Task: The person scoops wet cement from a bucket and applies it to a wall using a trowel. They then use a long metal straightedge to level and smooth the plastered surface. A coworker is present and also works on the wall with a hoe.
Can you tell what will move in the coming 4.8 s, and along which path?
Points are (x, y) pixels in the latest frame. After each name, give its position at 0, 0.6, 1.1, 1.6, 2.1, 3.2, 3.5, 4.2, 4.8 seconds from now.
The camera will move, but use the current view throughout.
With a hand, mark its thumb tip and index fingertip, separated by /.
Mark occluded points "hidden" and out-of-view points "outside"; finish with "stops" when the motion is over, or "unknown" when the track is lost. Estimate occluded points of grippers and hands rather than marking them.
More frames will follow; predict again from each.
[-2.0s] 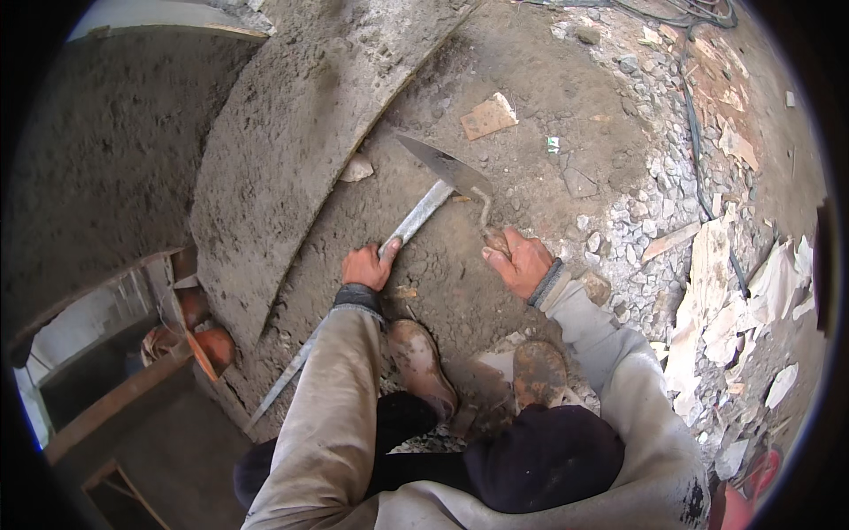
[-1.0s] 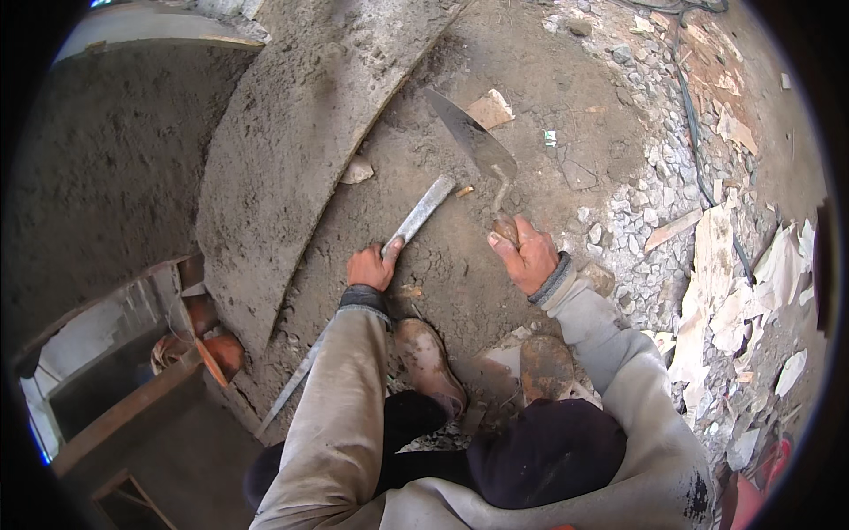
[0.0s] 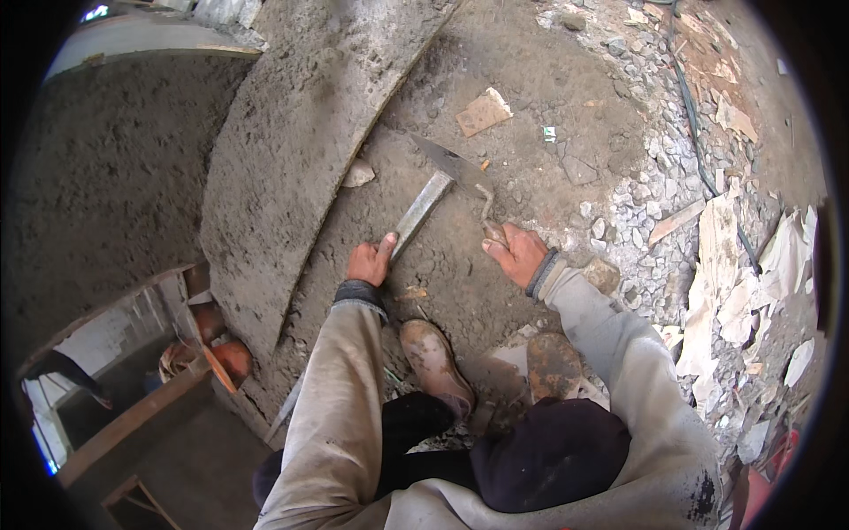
long metal straightedge: (397, 242) (397, 242) (400, 241) (397, 249) (397, 253) (359, 314) (358, 308) stops
pointed steel trowel with wooden handle: (466, 174) (470, 174) (465, 174) (471, 181) (474, 181) (485, 172) (484, 158) (477, 176) (485, 168)
left hand: (393, 235)/(378, 259) (396, 239)/(379, 260) (397, 241)/(383, 258) (403, 247)/(382, 263) (407, 248)/(384, 262) (420, 248)/(391, 256) stops
right hand: (489, 245)/(501, 238) (491, 234)/(505, 230) (494, 237)/(511, 235) (503, 242)/(518, 240) (502, 245)/(516, 238) (511, 242)/(521, 232) (506, 243)/(518, 233) (506, 241)/(518, 232) (499, 256)/(515, 249)

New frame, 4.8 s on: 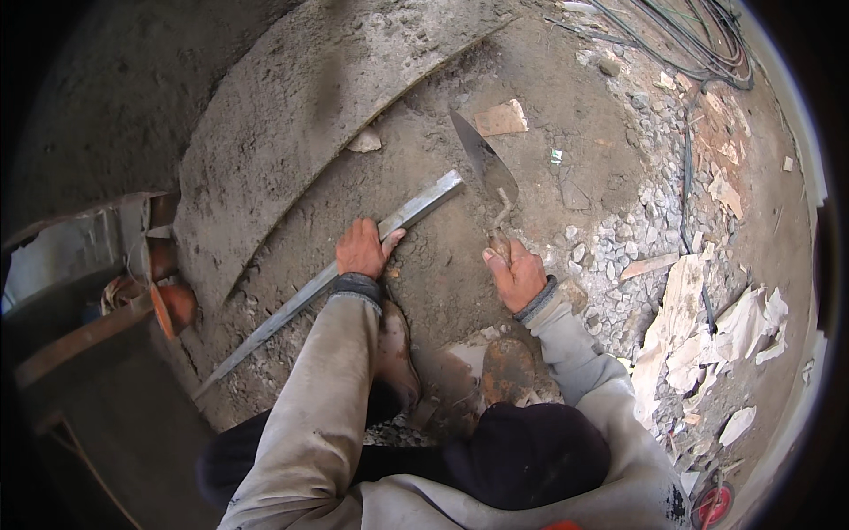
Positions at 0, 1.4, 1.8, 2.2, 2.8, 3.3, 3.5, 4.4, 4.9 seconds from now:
pointed steel trowel with wooden handle: (492, 174) (487, 176) (477, 194) (493, 172) (486, 188) (497, 171) (476, 187) (482, 173) (485, 171)
left hand: (402, 237)/(370, 240) (402, 240)/(373, 238) (402, 240)/(374, 237) (398, 238)/(370, 237) (400, 236)/(371, 236) (402, 236)/(372, 235) (402, 238)/(372, 236) (396, 218)/(373, 235) (398, 220)/(373, 236)
right hand: (485, 257)/(498, 256) (485, 255)/(497, 253) (488, 256)/(504, 257) (485, 256)/(496, 259) (472, 265)/(486, 264) (479, 260)/(492, 257) (479, 258)/(494, 257) (489, 249)/(501, 238) (491, 249)/(504, 241)

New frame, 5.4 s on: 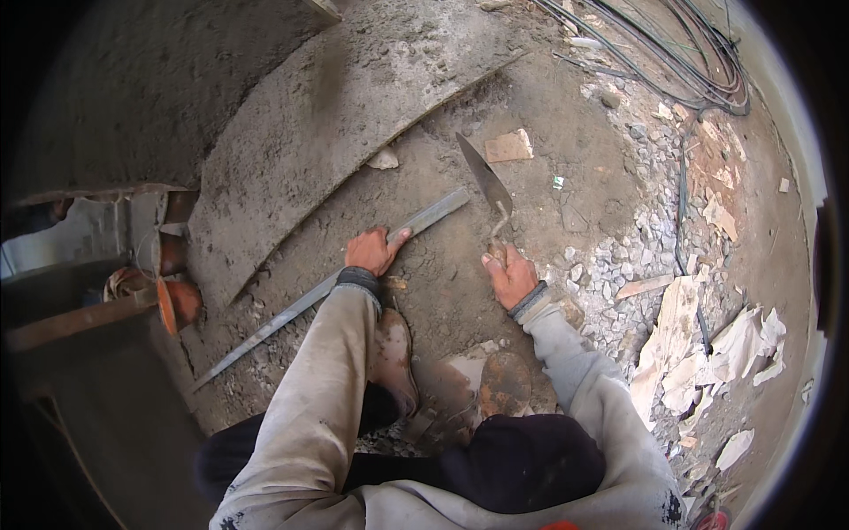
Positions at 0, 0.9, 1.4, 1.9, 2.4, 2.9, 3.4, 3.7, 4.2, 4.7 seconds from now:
long metal straightedge: (325, 288) (317, 291) (324, 277) (324, 277) (339, 271) (353, 285) (350, 278) (351, 279) (354, 276) (331, 285)
pointed steel trowel with wooden handle: (492, 188) (478, 203) (498, 205) (459, 239) (482, 212) (489, 230) (462, 224) (473, 224) (479, 227) (513, 224)
left hand: (410, 231)/(384, 244) (404, 231)/(376, 245) (293, 276)/(275, 259) (227, 318)/(219, 325) (234, 349)/(238, 359) (245, 333)/(257, 337) (245, 327)/(254, 346) (245, 329)/(255, 345) (242, 326)/(255, 332) (215, 346)/(222, 343)
right hand: (487, 259)/(497, 257) (481, 265)/(492, 266) (491, 278)/(503, 251) (488, 293)/(496, 266) (497, 279)/(508, 255) (493, 293)/(506, 267) (486, 281)/(497, 265) (499, 273)/(514, 259) (504, 277)/(519, 263) (523, 271)/(538, 258)

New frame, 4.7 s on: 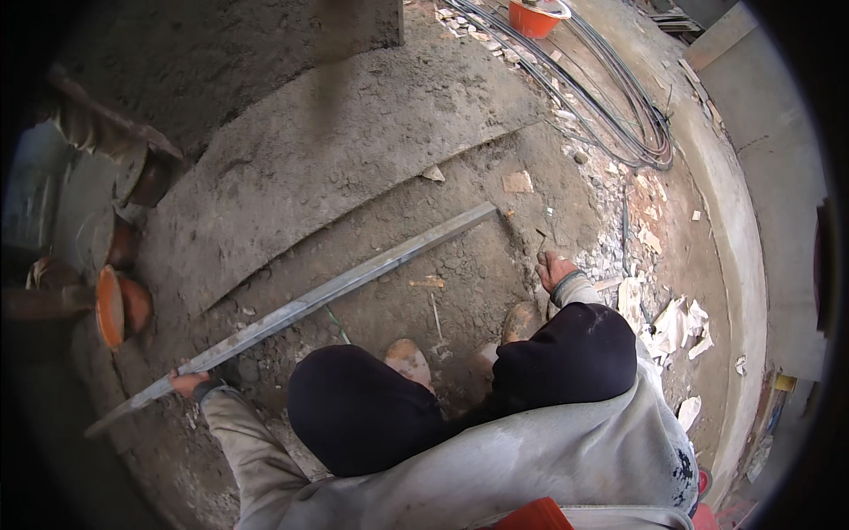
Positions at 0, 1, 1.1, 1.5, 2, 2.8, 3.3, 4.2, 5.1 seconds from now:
long metal straightedge: (305, 305) (280, 322) (280, 320) (283, 335) (251, 338) hidden (99, 206) (337, 289) (349, 289)
pointed steel trowel with wooden handle: (524, 236) (476, 255) (470, 265) (482, 264) (510, 239) (512, 158) (552, 166) (556, 249) (549, 214)
left hand: (172, 369)/(178, 366) (118, 417)/(121, 385) (116, 411)/(118, 381) (116, 433)/(111, 407) (86, 467)/(85, 437) unknown
right hand: (533, 270)/(541, 261) (511, 301)/(514, 279) (516, 303)/(520, 281) (524, 301)/(527, 286) (540, 276)/(544, 259) (508, 228)/(510, 194) (553, 224)/(557, 208) (554, 308)/(560, 291) (537, 276)/(545, 256)

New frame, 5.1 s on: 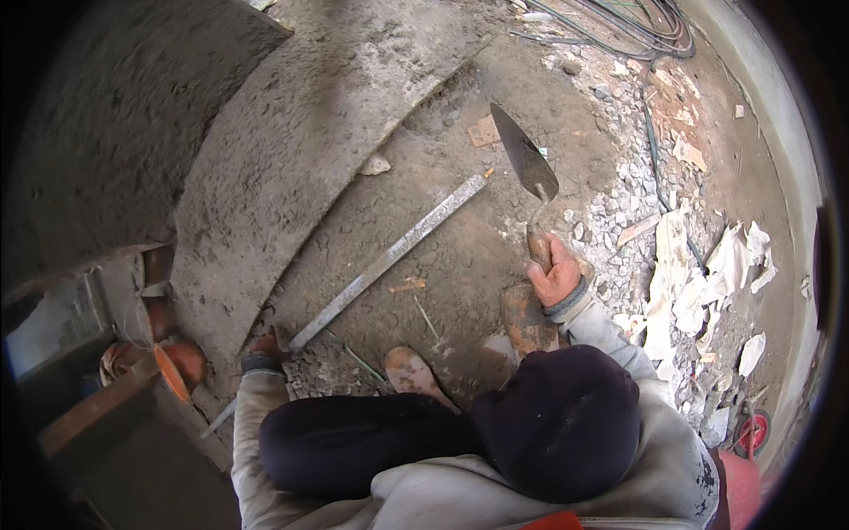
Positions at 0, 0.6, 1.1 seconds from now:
long metal straightedge: (365, 280) (368, 257) (364, 265)
pointed steel trowel with wooden handle: (533, 171) (500, 163) (477, 169)
left hand: (286, 353)/(272, 332) (352, 282)/(348, 270) (349, 282)/(345, 275)
right hand: (529, 260)/(539, 229) (508, 242)/(515, 221) (498, 231)/(504, 218)

